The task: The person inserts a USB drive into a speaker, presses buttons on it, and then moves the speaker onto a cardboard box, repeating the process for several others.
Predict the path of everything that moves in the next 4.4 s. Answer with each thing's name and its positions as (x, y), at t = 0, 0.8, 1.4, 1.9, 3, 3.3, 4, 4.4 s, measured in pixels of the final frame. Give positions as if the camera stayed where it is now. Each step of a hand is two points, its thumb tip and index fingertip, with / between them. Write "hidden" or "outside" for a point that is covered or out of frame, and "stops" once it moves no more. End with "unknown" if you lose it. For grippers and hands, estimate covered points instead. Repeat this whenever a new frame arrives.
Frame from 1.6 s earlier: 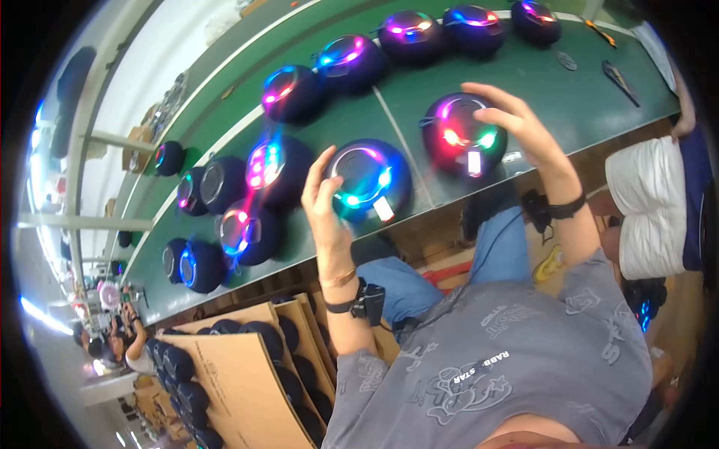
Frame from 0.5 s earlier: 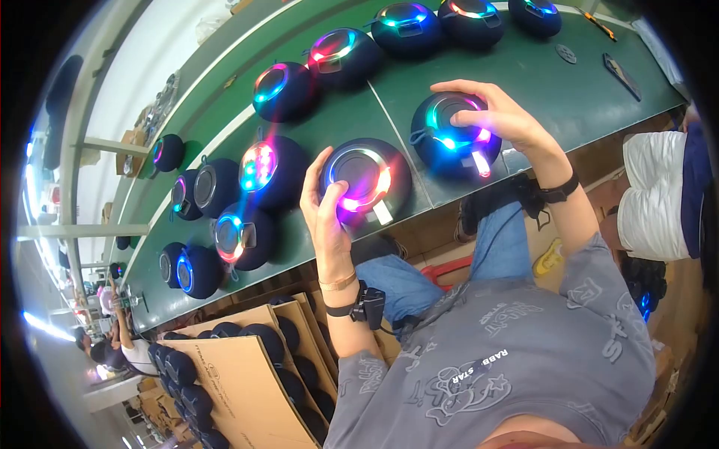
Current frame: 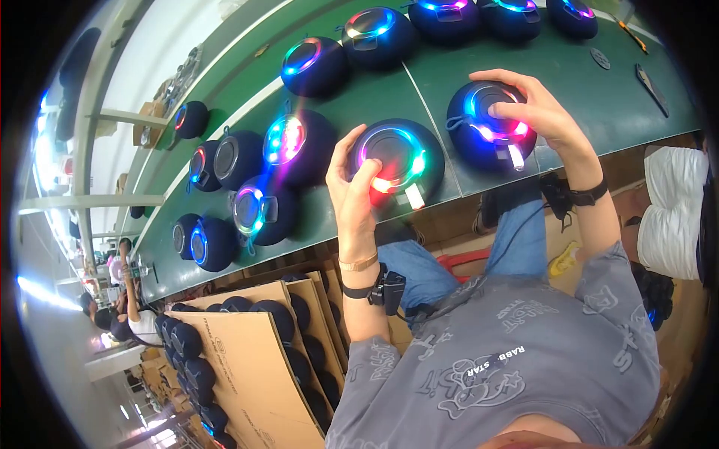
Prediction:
left hand: (376, 161)/(366, 125) (375, 162)/(366, 127) (375, 161)/(366, 125) (374, 162)/(367, 126) (388, 162)/(364, 129) (388, 153)/(365, 127) (391, 148)/(362, 129) (395, 147)/(365, 127)
right hand: (494, 109)/(473, 81) (494, 109)/(474, 83) (495, 113)/(472, 83) (493, 110)/(475, 80) (507, 117)/(480, 80) (503, 110)/(480, 81) (513, 104)/(487, 79) (511, 107)/(486, 83)

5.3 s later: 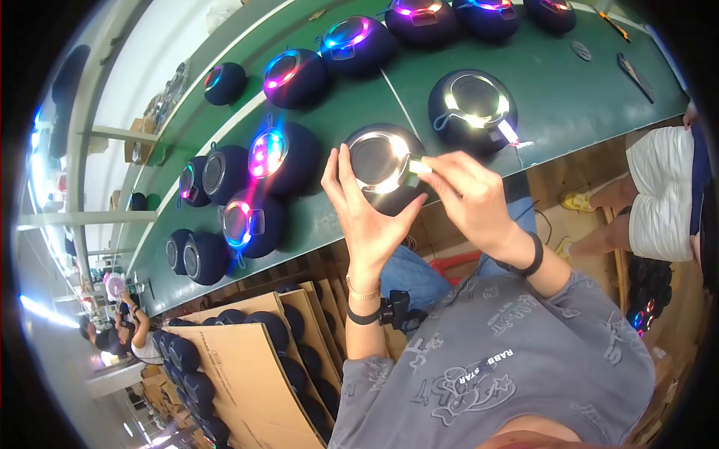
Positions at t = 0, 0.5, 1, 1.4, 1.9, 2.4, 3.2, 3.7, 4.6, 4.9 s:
round dark speaker with LED ring: (383, 167) (363, 163) (363, 163) (363, 163) (363, 163) (350, 163) outside outside outside outside
round dark speaker with LED ring: (473, 112) (473, 112) (479, 113) (500, 119) (243, 360) (256, 430) outside outside outside hidden
small green USB drive: (420, 167) (557, 111) (528, 109) stops
small purple USB drive: (508, 132) (508, 132) (511, 126) (534, 137) (496, 100) (501, 104) stops
left hand: (417, 197)/(343, 142) (444, 176)/(397, 89) (502, 139)/(469, 73) (520, 149)/(485, 86) (299, 350)/(192, 381) (269, 420)/(245, 443) outside outside outside outside
right hand: (427, 176)/(426, 161) (564, 124)/(567, 113) (513, 136)/(516, 117) (543, 151)/(541, 136) (493, 101)/(500, 81) (372, 163)/(365, 101) outside/(198, 448) outside outside outside

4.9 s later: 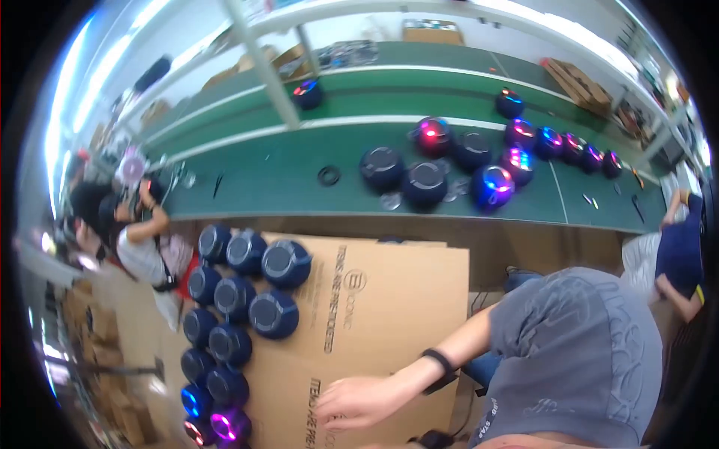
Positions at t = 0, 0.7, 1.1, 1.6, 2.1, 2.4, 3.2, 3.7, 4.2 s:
round dark speaker with LED ring: (510, 103) (510, 103) (528, 99) (579, 196) (587, 202) stops
left hand: outside (530, 114)/(524, 84) (528, 111)/(518, 80) (583, 210)/(573, 175) (575, 210)/(595, 179) (586, 217)/(588, 183) stops
right hand: (332, 429)/(326, 422) (593, 203)/(599, 188) (591, 203)/(595, 195) (592, 206)/(598, 197) (601, 205)/(600, 201) (606, 210)/(607, 203) (600, 198)/(600, 195) (600, 202)/(600, 199) (598, 203)/(598, 201)

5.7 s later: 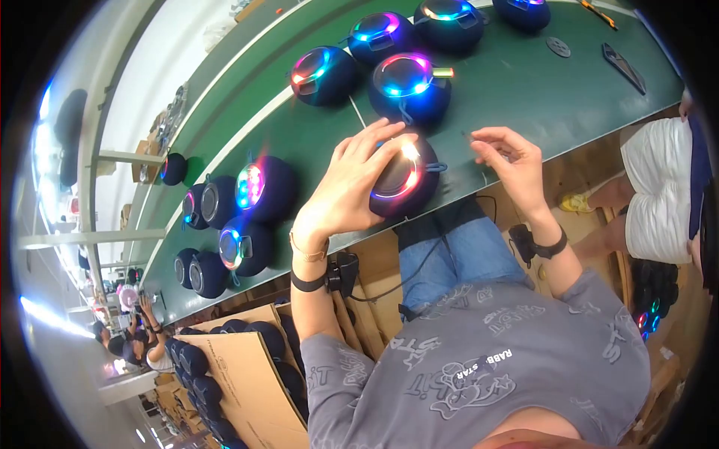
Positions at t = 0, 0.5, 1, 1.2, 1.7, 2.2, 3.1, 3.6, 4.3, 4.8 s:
round dark speaker with LED ring: (410, 91) (410, 91) (410, 91) (410, 91) (410, 91) (410, 91) (410, 91) (410, 91) (489, 96) (496, 111)
round dark speaker with LED ring: (397, 175) (407, 163) (415, 162) (415, 164) (417, 161) (416, 162) (421, 164) (418, 160) (412, 151) (416, 147)
small purple USB drive: hidden (468, 135) (454, 142) (451, 140) (436, 141) (439, 146) (429, 145) (440, 173) stops
left hand: (382, 214)/(414, 135) (429, 199)/(386, 121) (428, 205)/(394, 120) (426, 205)/(392, 119) (429, 202)/(393, 119) (427, 205)/(390, 119) (430, 209)/(396, 118) (402, 210)/(377, 115) (418, 178)/(372, 115) (385, 139)/(381, 115)
right hand: (477, 143)/(472, 131) (484, 142)/(477, 128) (471, 148)/(468, 136) (470, 145)/(467, 134) (455, 145)/(450, 136) (457, 149)/(454, 141) (454, 151)/(450, 142) (455, 133)/(447, 54) (479, 120)/(508, 57) (498, 89)/(488, 68)

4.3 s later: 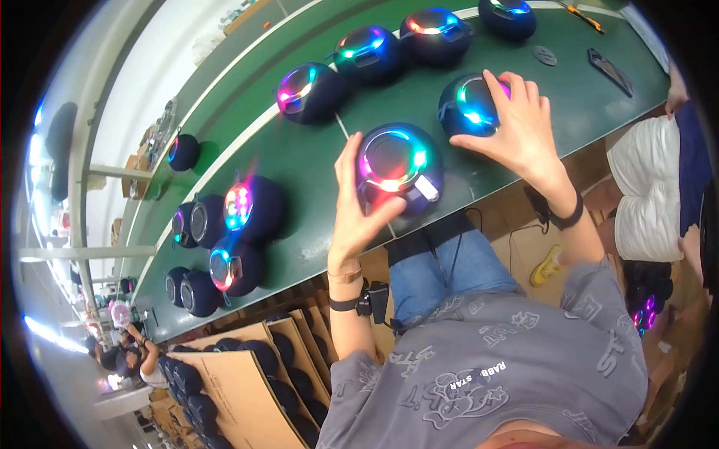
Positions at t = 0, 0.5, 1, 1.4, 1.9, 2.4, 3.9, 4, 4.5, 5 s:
round dark speaker with LED ring: (476, 110) (483, 126) stops
left hand: (406, 198)/(358, 135) (372, 158)/(368, 134) (383, 156)/(370, 132) (382, 158)/(371, 132) (380, 158)/(371, 133) (382, 157)/(371, 132) (387, 160)/(370, 133) (388, 161)/(371, 133) (400, 160)/(369, 132) (392, 153)/(369, 132)
right hand: (466, 136)/(495, 70) (485, 104)/(475, 82) (479, 109)/(465, 82) (477, 109)/(463, 85) (477, 108)/(463, 85) (476, 107)/(464, 83) (489, 106)/(471, 81) (492, 110)/(474, 82) (489, 113)/(472, 83) (486, 107)/(471, 85)

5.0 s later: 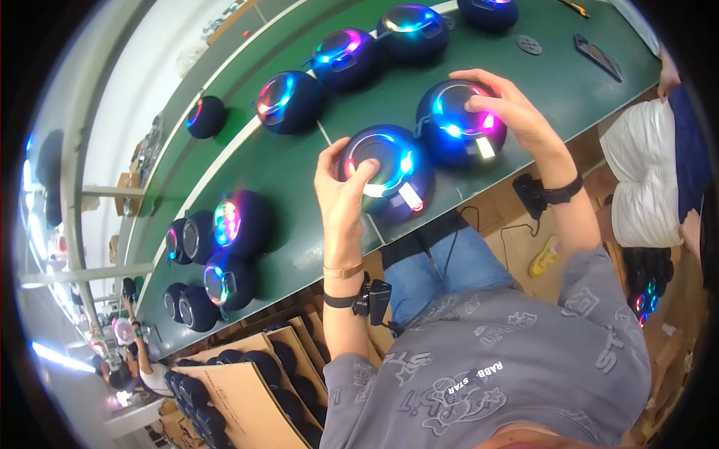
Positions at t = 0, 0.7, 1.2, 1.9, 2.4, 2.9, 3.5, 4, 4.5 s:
round dark speaker with LED ring: (462, 123) (462, 123) (462, 124) (460, 108) (460, 108) (468, 101) (422, 201) outside outside
round dark speaker with LED ring: (385, 171) (383, 171) (385, 171) (386, 164) (358, 152) (358, 152) (358, 152) (354, 135) outside
small green USB drive: (485, 147) (485, 147) (485, 147) (485, 147) (485, 147) (494, 121) (530, 114) (535, 127) hidden
small purple USB drive: (410, 196) (410, 196) (410, 196) (418, 177) (534, 109) (509, 97) (509, 97) (509, 97) hidden
left hand: (373, 159)/(349, 138) (377, 152)/(349, 137) (383, 159)/(345, 136) (419, 197)/(351, 134) (418, 170)/(359, 83) (486, 124)/(462, 66) (482, 219)/(342, 154) outside outside
right hand: (468, 104)/(451, 81) (481, 101)/(458, 81) (473, 105)/(455, 83) (420, 189)/(423, 173) (539, 118)/(544, 108) (490, 129)/(498, 115) (514, 105)/(523, 80) (352, 157)/(337, 109) outside

